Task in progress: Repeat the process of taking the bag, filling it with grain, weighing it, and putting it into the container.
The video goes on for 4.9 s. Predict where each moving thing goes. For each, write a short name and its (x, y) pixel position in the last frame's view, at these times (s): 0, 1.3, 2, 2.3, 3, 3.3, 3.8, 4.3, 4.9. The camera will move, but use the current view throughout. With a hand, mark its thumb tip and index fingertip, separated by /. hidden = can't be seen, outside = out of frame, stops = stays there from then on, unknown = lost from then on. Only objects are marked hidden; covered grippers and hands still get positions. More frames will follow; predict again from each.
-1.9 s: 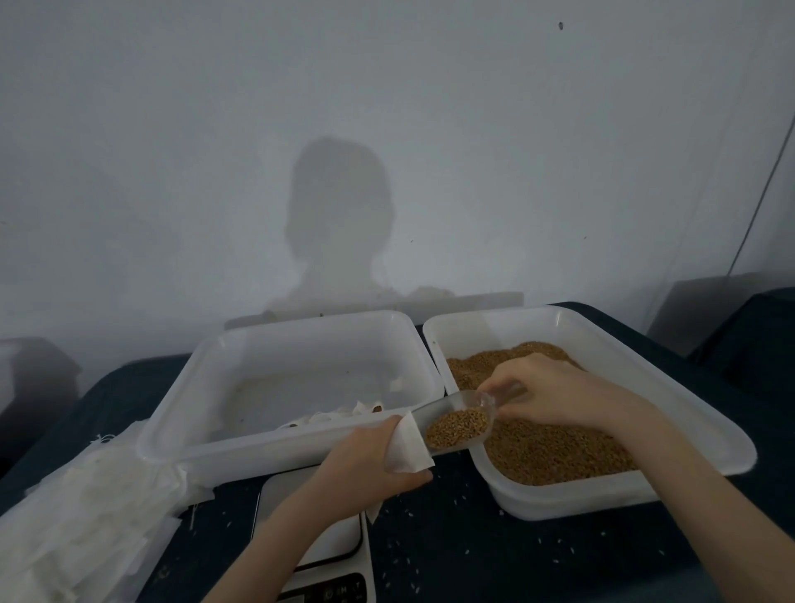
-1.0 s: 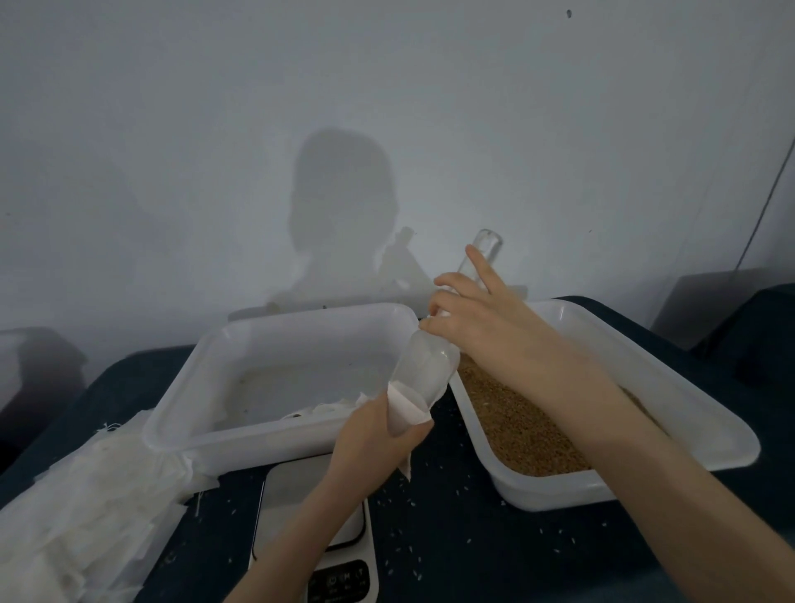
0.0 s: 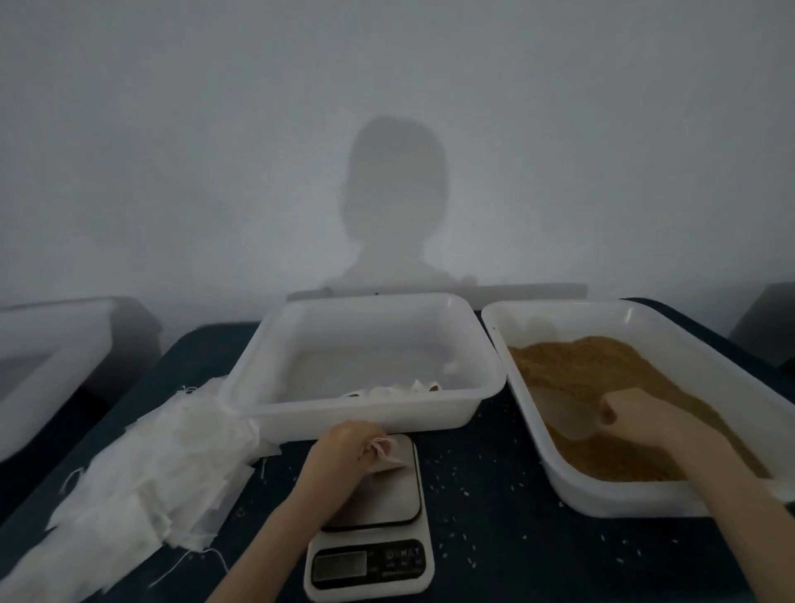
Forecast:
clear plastic scoop: (574, 414) (580, 436) stops
small white drawstring bag: (384, 456) (373, 469) (373, 469) (373, 469) (368, 436) (394, 342) (378, 382) (372, 376) (372, 376)
left hand: (378, 440)/(390, 441) (289, 450)/(308, 460) (294, 452)/(310, 461) (294, 454)/(311, 462) (293, 455)/(310, 465) (296, 455)/(311, 465) (299, 454)/(313, 466) (260, 454)/(272, 452) (174, 463)/(182, 458)
right hand: (595, 423)/(611, 434) (447, 444)/(440, 448) (447, 448)/(441, 454) (441, 452)/(432, 452) (373, 418)/(368, 423) (396, 323)/(391, 331) (392, 379)/(386, 391) (370, 358)/(354, 366) (373, 434)/(361, 432)

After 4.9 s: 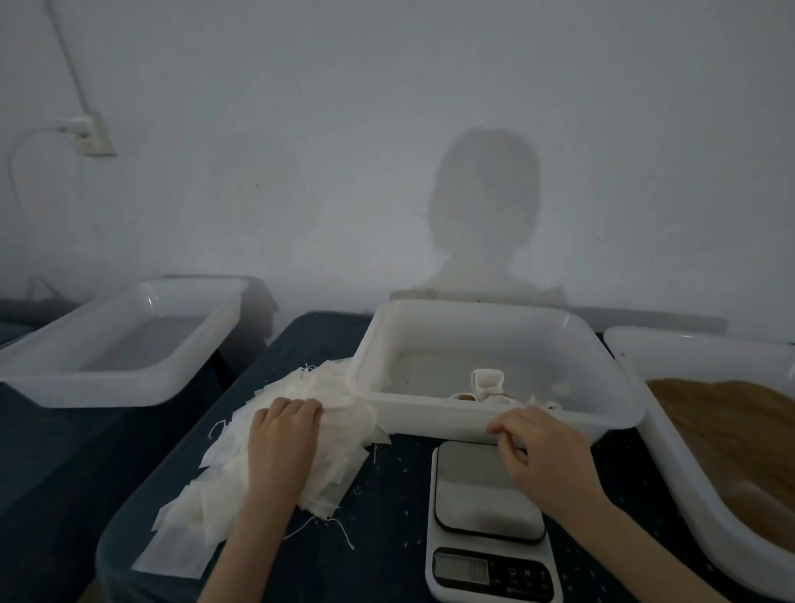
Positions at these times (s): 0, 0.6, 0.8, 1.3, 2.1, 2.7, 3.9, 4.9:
clear plastic scoop: (743, 495) (743, 495) (743, 495) (743, 495) (743, 495) (743, 495) (743, 495) (736, 474)
small white drawstring bag: hidden (445, 443) (461, 453) (514, 479) (511, 487) (505, 500) (537, 492) (656, 474)
left hand: (308, 431)/(316, 428) (406, 429)/(422, 431) (422, 440)/(435, 438) (513, 486)/(531, 469) (522, 452)/(522, 454) (524, 465)/(531, 473) (551, 516)/(541, 482) (672, 501)/(661, 466)
right hand: (500, 443)/(491, 438) (461, 447)/(448, 452) (490, 457)/(474, 462) (505, 467)/(528, 494) (532, 446)/(535, 458) (513, 485)/(512, 505) (544, 507)/(529, 489) (781, 511)/outside

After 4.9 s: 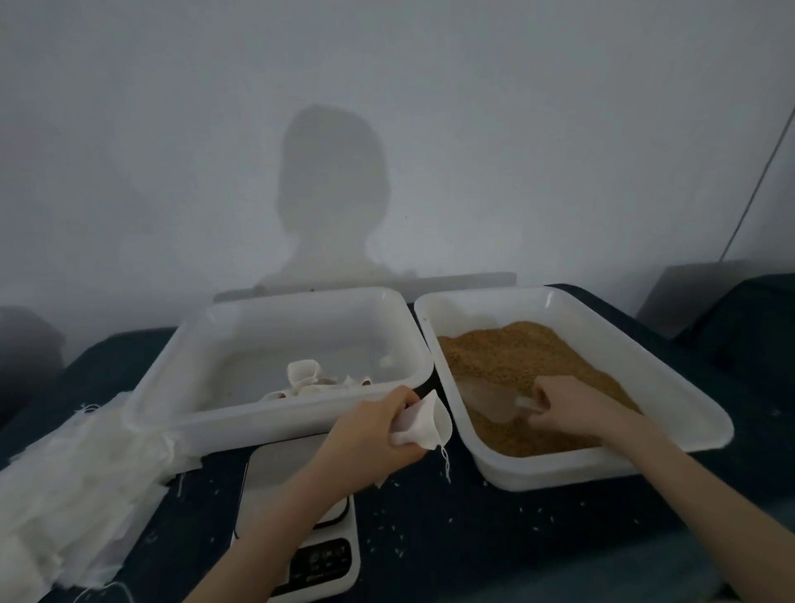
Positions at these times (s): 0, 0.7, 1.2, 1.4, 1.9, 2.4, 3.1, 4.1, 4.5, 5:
clear plastic scoop: (499, 402) (510, 396) (498, 371) (491, 347) (426, 398) (408, 415) (391, 429) (392, 388) (510, 359) (544, 398)
small white drawstring bag: (420, 425) (416, 435) (408, 439) (396, 436) (338, 424) (314, 431) (325, 445) (342, 434) (367, 427) (386, 432)
left hand: (430, 445)/(424, 417) (428, 456)/(424, 427) (419, 458)/(417, 433) (407, 455)/(405, 429) (358, 442)/(348, 420) (335, 448)/(323, 418) (350, 460)/(344, 418) (372, 447)/(352, 405) (398, 446)/(383, 419) (419, 453)/(404, 423)
right hand: (527, 421)/(539, 412) (535, 397)/(549, 392) (518, 384)/(520, 370) (516, 370)/(517, 357) (469, 411)/(461, 397) (457, 421)/(447, 406) (443, 429)/(422, 417) (434, 356)/(391, 344) (566, 369)/(533, 343) (572, 383)/(564, 388)

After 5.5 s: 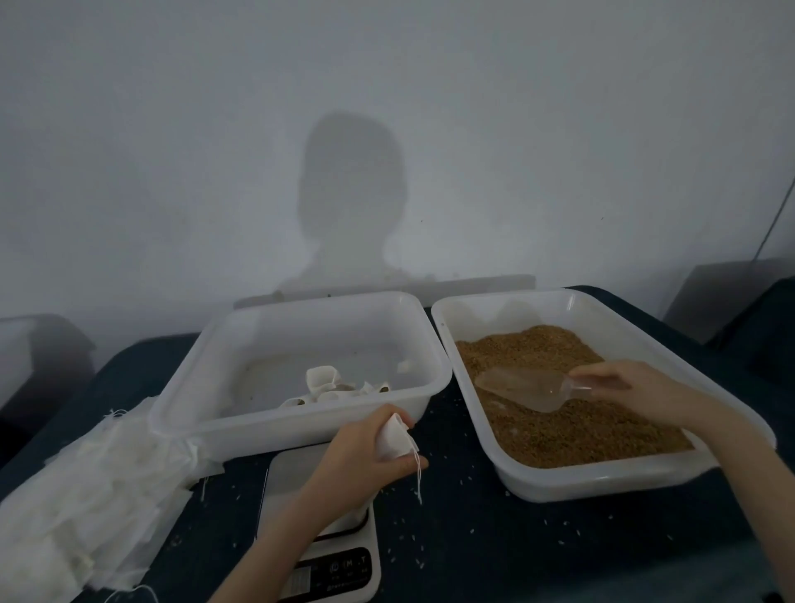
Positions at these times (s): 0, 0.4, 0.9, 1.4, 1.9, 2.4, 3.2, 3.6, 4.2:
clear plastic scoop: (540, 389) (488, 399) (455, 410) (445, 414) (416, 368) (412, 364) (512, 403) (512, 410) (512, 423)
small white drawstring bag: (394, 440) (387, 438) (378, 438) (387, 442) (379, 423) (372, 416) (352, 433) (322, 466) (301, 461)
left hand: (428, 461)/(413, 432) (425, 464)/(409, 423) (411, 470)/(395, 404) (420, 463)/(401, 410) (413, 430)/(392, 398) (400, 419)/(382, 391) (362, 422)/(363, 424) (323, 450)/(324, 454) (239, 449)/(259, 444)
right hand: (588, 393)/(563, 375) (543, 393)/(513, 375) (510, 398)/(478, 383) (494, 387)/(460, 380) (466, 326)/(406, 322) (472, 329)/(419, 323) (538, 409)/(554, 424) (468, 376)/(460, 369) (400, 435)/(391, 438)

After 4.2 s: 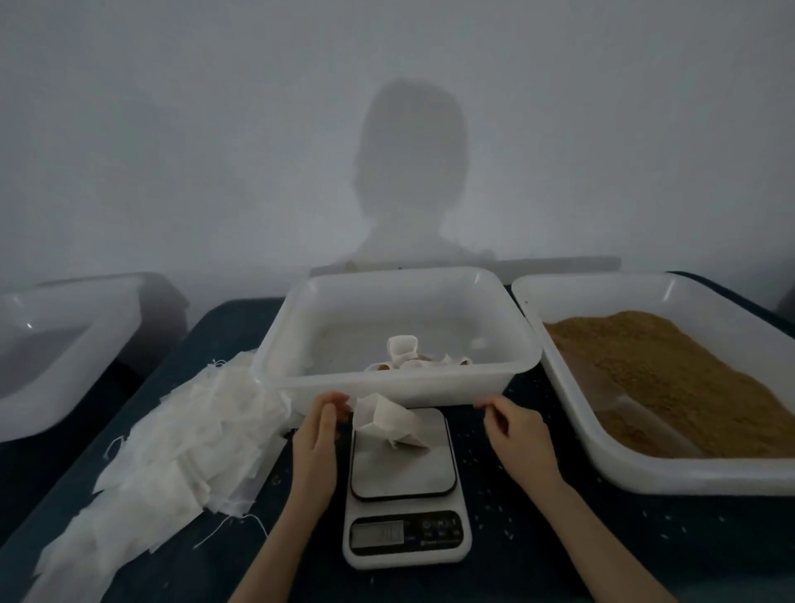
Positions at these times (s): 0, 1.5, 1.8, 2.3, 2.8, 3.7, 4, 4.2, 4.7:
small white drawstring bag: (389, 423) (386, 412) (429, 333) (448, 357) (470, 353) hidden hidden hidden hidden
small white drawstring bag: hidden hidden hidden hidden hidden hidden hidden (202, 395) (394, 401)
left hand: (333, 405)/(350, 403) (326, 416)/(346, 430) (328, 415)/(349, 431) (329, 417)/(349, 433) (330, 418)/(350, 434) (227, 412)/(236, 419) (202, 413)/(207, 408) (187, 404)/(201, 400) (361, 396)/(375, 397)
right hand: (484, 410)/(474, 411) (390, 408)/(394, 417) (433, 319)/(436, 329) (460, 355)/(471, 358) (477, 356)/(479, 358) (462, 428)/(441, 428) (462, 435)/(447, 434) (469, 427)/(452, 424) (422, 392)/(415, 416)

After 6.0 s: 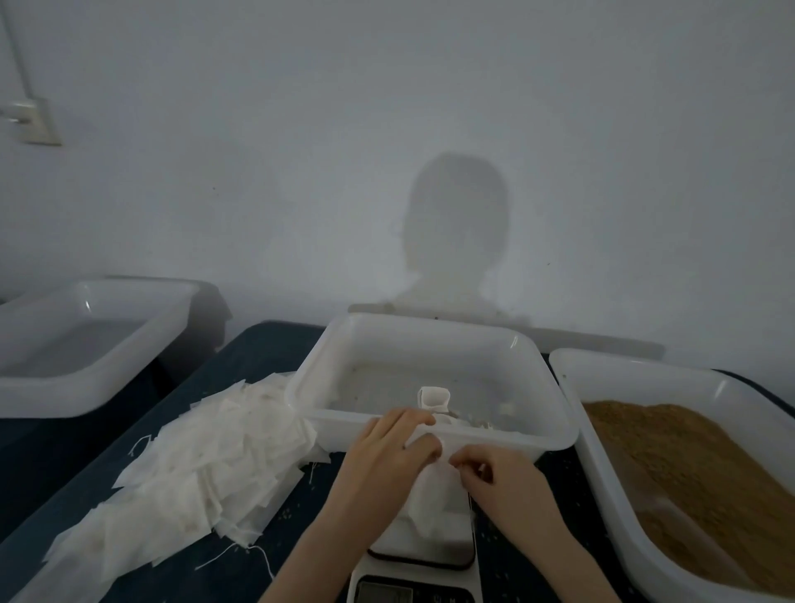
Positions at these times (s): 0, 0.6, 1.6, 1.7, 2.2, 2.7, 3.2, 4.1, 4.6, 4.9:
clear plastic scoop: (665, 512) (665, 512) (665, 512) (662, 508) (648, 491) (673, 477) (747, 511) (733, 481) (693, 476) (662, 473)
small white drawstring bag: (435, 495) (445, 516) (453, 488) (455, 489) (476, 487) (496, 488) (528, 498) (531, 490) (542, 503) (530, 503)
left hand: (432, 474)/(436, 462) (444, 486)/(464, 480) (457, 512)/(448, 503) (462, 513)/(449, 500) (482, 507)/(475, 486) (500, 503)/(496, 484) (530, 514)/(532, 502) (535, 510)/(536, 493) (547, 521)/(544, 507) (533, 522)/(534, 501)
right hand: (455, 464)/(441, 476) (465, 469)/(456, 472) (502, 464)/(494, 476) (548, 444)/(538, 451) (656, 521)/(682, 510) (756, 502)/(722, 501) outside outside/(763, 490) (763, 500)/(726, 487) (725, 517)/(692, 487)

